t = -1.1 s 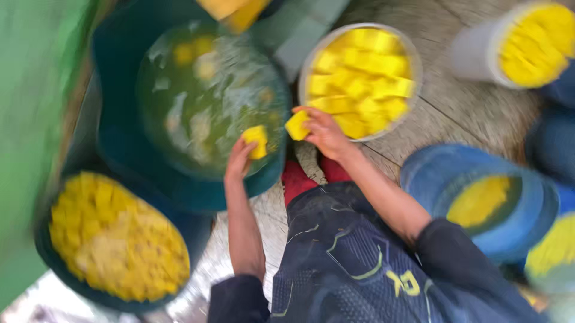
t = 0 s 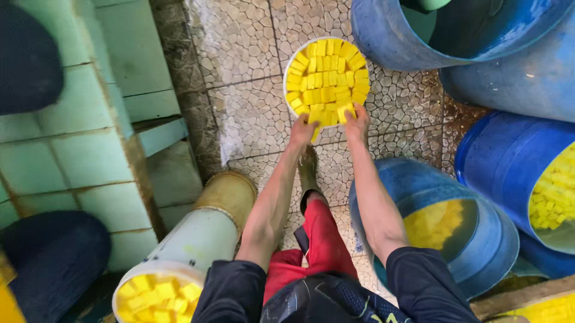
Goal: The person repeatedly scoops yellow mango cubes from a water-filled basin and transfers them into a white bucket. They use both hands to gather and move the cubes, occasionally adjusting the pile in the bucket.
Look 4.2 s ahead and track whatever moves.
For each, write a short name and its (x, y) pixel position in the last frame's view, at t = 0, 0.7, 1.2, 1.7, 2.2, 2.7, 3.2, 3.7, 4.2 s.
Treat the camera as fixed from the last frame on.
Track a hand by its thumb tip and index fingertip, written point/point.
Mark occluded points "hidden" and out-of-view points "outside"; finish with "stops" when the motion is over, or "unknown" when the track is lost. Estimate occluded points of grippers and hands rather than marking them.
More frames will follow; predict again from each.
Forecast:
pair of yellow mango cubes: hidden hidden hidden hidden (96, 305) (105, 322) outside outside (240, 263)
yellow mango cube: hidden hidden hidden hidden (81, 309) (108, 314) outside outside (314, 158)
left hand: (330, 108)/(323, 101) (220, 242)/(211, 233) outside (100, 309)/(82, 308) (95, 302)/(87, 299) (99, 317)/(97, 321) outside/(88, 318) outside (240, 258)/(242, 244)
right hand: (337, 88)/(346, 75) (237, 159)/(235, 145) outside outside (83, 311)/(61, 304) (92, 322)/(99, 302) outside outside (306, 146)/(318, 131)

